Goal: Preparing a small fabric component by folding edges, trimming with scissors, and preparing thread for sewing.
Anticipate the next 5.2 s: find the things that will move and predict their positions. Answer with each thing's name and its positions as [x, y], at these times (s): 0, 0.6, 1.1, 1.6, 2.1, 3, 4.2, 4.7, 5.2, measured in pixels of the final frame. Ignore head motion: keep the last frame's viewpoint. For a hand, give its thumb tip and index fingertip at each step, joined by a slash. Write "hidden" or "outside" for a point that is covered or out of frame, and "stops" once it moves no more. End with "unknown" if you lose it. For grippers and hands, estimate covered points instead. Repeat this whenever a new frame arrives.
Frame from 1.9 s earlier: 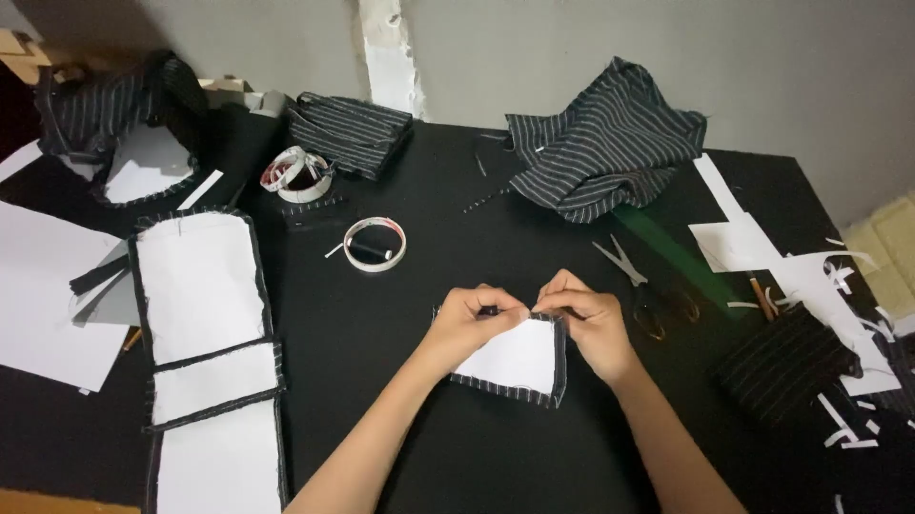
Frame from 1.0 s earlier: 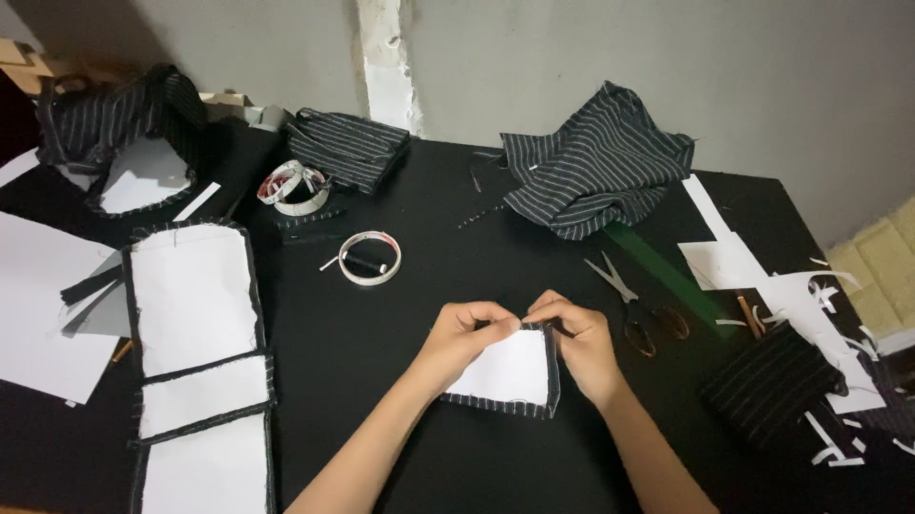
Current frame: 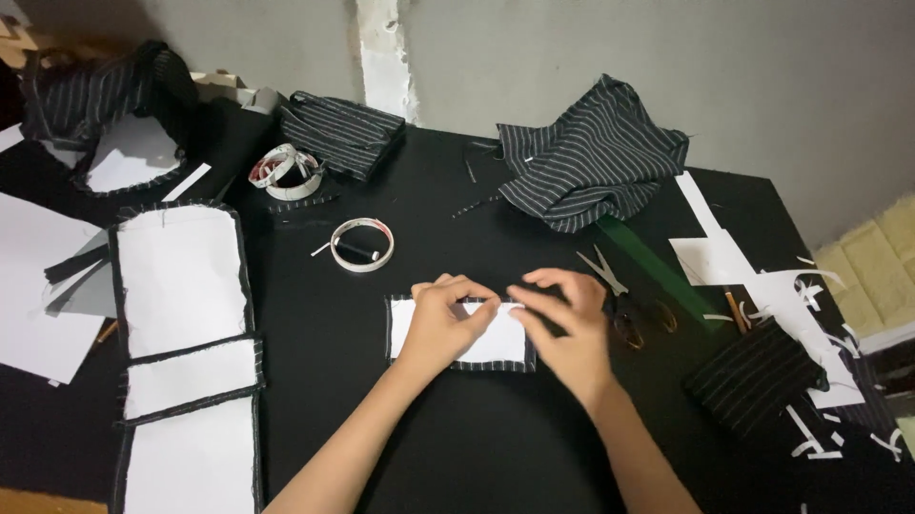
small white panel with pinstriped fabric edges: [462, 333] [431, 313] [463, 322] [459, 313] [452, 307] [471, 309] [471, 336] stops
left hand: [500, 305]/[501, 302] [457, 276]/[460, 274] [499, 297]/[498, 289] [499, 300]/[498, 294] [497, 294]/[493, 292] [505, 302]/[506, 307] [502, 309]/[511, 310] stops
right hand: [509, 310]/[509, 289] [621, 273]/[619, 257] [515, 304]/[512, 298] [515, 306]/[510, 299] [505, 307]/[503, 293] [545, 287]/[522, 291] [538, 308]/[523, 297] [531, 308]/[518, 304] [528, 307]/[517, 304]

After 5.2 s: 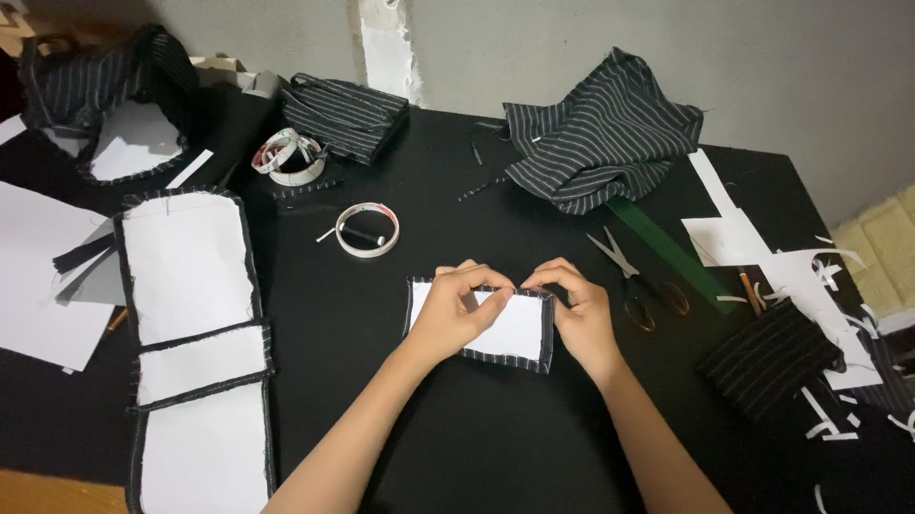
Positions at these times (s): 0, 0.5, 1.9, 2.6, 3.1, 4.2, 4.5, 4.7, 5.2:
small white panel with pinstriped fabric edges: [479, 326] [477, 329] [472, 319] [449, 290] [476, 308] [475, 300] [467, 307] [467, 303] [476, 303]
left hand: [507, 295]/[516, 297] [508, 299]/[515, 300] [504, 290]/[507, 290] [467, 253]/[471, 254] [514, 282]/[510, 274] [517, 289]/[519, 283] [511, 285]/[506, 282] [517, 290]/[518, 289] [520, 297]/[515, 286]
right hand: [536, 291]/[524, 288] [530, 292]/[521, 293] [527, 288]/[526, 266] [627, 248]/[620, 236] [517, 288]/[518, 284] [527, 285]/[523, 283] [526, 291]/[527, 273] [532, 284]/[531, 265] [531, 294]/[528, 293]

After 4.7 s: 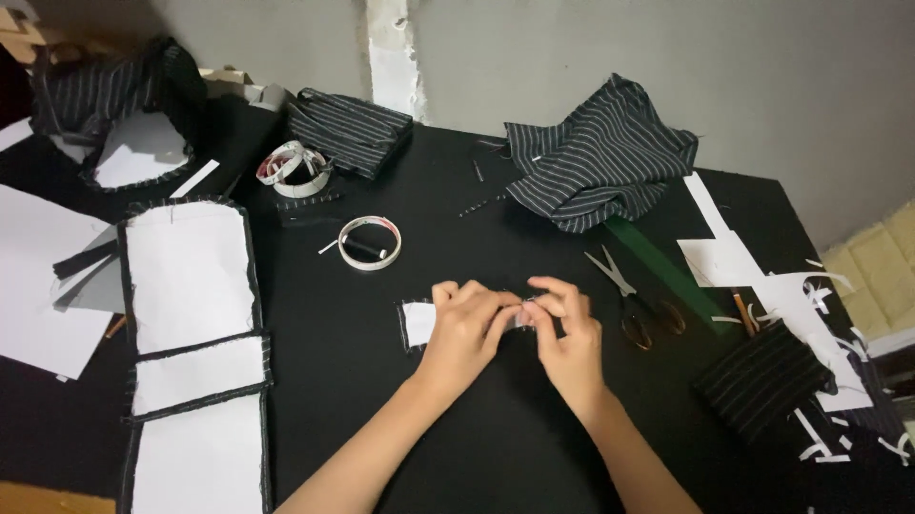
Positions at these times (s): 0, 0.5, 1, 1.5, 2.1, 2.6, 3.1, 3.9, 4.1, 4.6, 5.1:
small white panel with pinstriped fabric edges: [469, 320] [477, 321] [472, 324] [483, 339] [482, 340] [485, 347] [495, 343] [486, 342] [468, 341] [452, 324] [455, 321]
left hand: [519, 308]/[520, 307] [521, 315]/[517, 304] [504, 300]/[508, 302] [511, 310]/[518, 311] [509, 311]/[516, 311] [513, 316]/[518, 311] [514, 306]/[518, 303] [511, 311]/[510, 295] [494, 312]/[497, 298] [479, 299]/[492, 297] [475, 270]/[482, 286]
right hand: [534, 302]/[532, 284] [531, 312]/[528, 310] [693, 269]/[684, 273] [531, 311]/[526, 304] [535, 308]/[528, 307] [526, 315]/[521, 314] [529, 308]/[524, 311] [520, 310]/[519, 308] [557, 287]/[561, 294] [658, 262]/[651, 265] [632, 308]/[669, 306]

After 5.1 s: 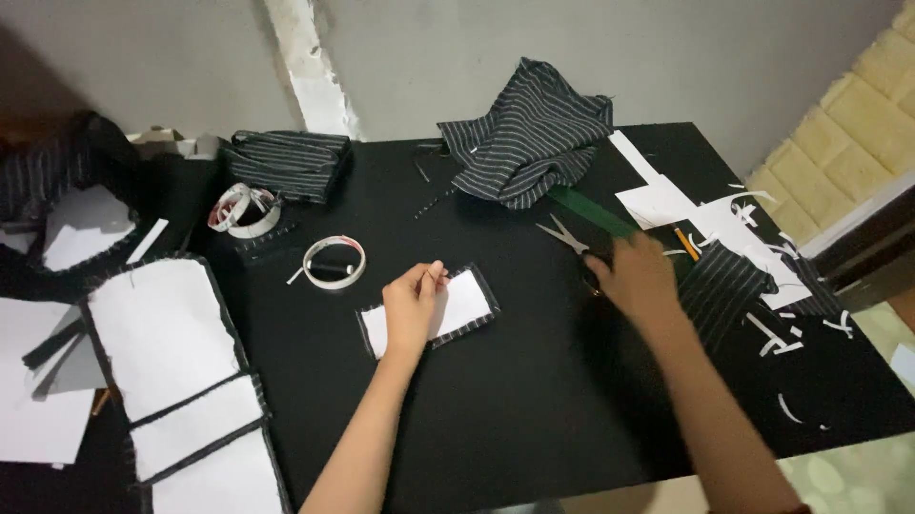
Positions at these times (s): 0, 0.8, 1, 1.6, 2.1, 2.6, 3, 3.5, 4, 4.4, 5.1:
scissors with amber handles: [585, 251] [518, 291] [513, 288] [519, 265] [500, 248] stops
thin sewing needle: hidden hidden hidden hidden hidden hidden hidden [476, 281] [469, 277] [454, 264] [457, 269]
left hand: [437, 263]/[447, 276] [429, 260]/[436, 287] [430, 260]/[436, 289] [416, 253]/[435, 278] [393, 240]/[403, 226] [406, 243]/[417, 230] [414, 274]/[419, 234] [477, 291]/[482, 282] [472, 289]/[475, 289] [450, 271]/[455, 267] [453, 277]/[457, 276]
right hand: [586, 263]/[618, 253] [548, 309]/[554, 295] [544, 306]/[549, 293] [533, 288]/[545, 285] [516, 260]/[526, 255] [417, 330]/[415, 326] [464, 263]/[458, 261] [471, 257]/[468, 251] [500, 242]/[516, 228] [601, 206]/[605, 203] [504, 251]/[506, 251]

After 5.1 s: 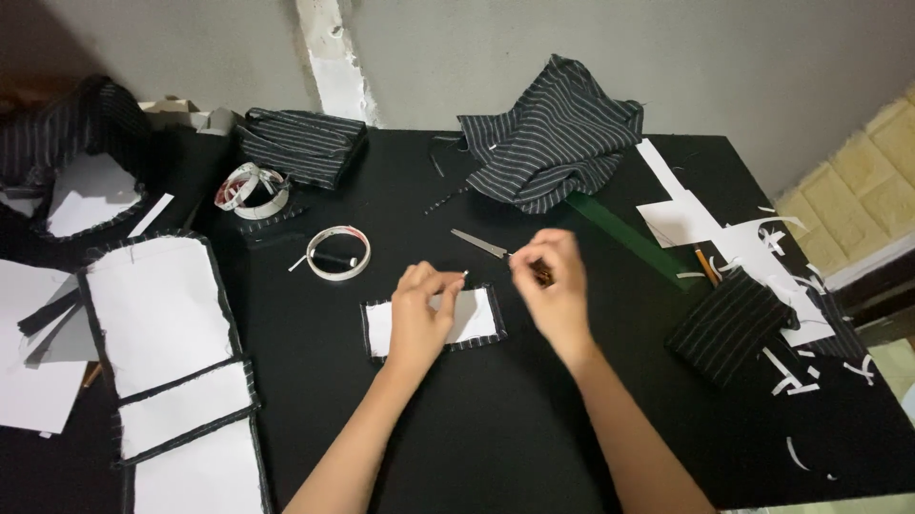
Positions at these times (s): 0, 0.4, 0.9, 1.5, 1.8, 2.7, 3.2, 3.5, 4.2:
spool of black thread: [336, 258] [336, 258] [336, 258] [336, 258] [335, 250] [328, 204] [379, 250] [377, 251] [371, 251]
thin sewing needle: [465, 274] [443, 263] [463, 273] hidden hidden hidden hidden hidden hidden
left hand: [459, 281]/[464, 281] [437, 272]/[442, 268] [457, 284]/[463, 278] [461, 270]/[471, 262] [360, 276]/[370, 268] [196, 458]/[200, 460] [283, 286]/[272, 231] [302, 282]/[317, 286] [320, 285]/[313, 254]
right hand: [516, 259]/[517, 260] [830, 224]/[827, 222] [859, 288]/[871, 326] [869, 256]/[889, 274] [647, 225]/[652, 227] [341, 213]/[333, 219] [399, 255]/[369, 257] [395, 265]/[379, 253] [393, 250]/[380, 248]

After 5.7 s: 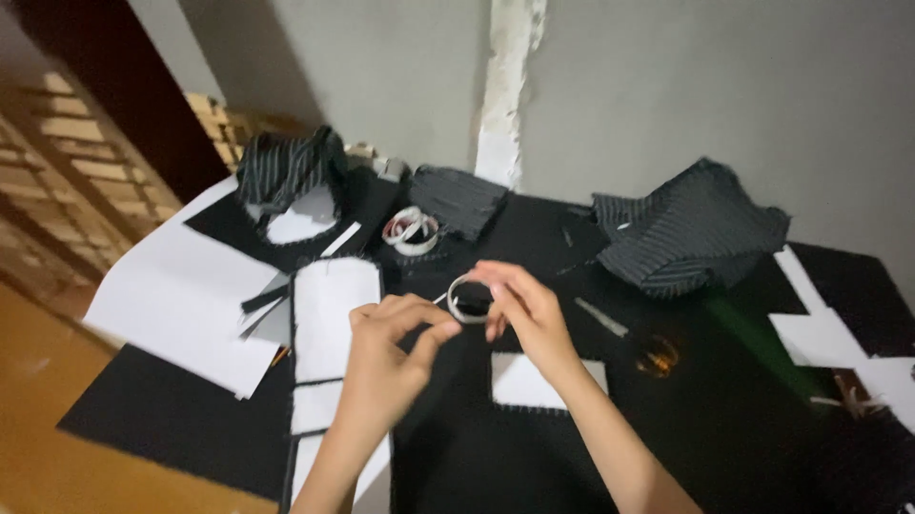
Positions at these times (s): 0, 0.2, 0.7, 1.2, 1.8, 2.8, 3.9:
thin sewing needle: hidden hidden [658, 250] [667, 261] [686, 272] hidden hidden
left hand: [456, 327]/[457, 333] [529, 290]/[529, 303] [664, 260]/[667, 263] [678, 282]/[683, 265] [694, 288]/[699, 279] [706, 283]/[719, 279] [679, 266]/[713, 262]
right hand: [493, 287]/[479, 268] [544, 296]/[522, 280] [701, 266]/[701, 265] [714, 275]/[706, 276] [691, 285]/[692, 276] [694, 300]/[691, 302] [715, 284]/[713, 290]

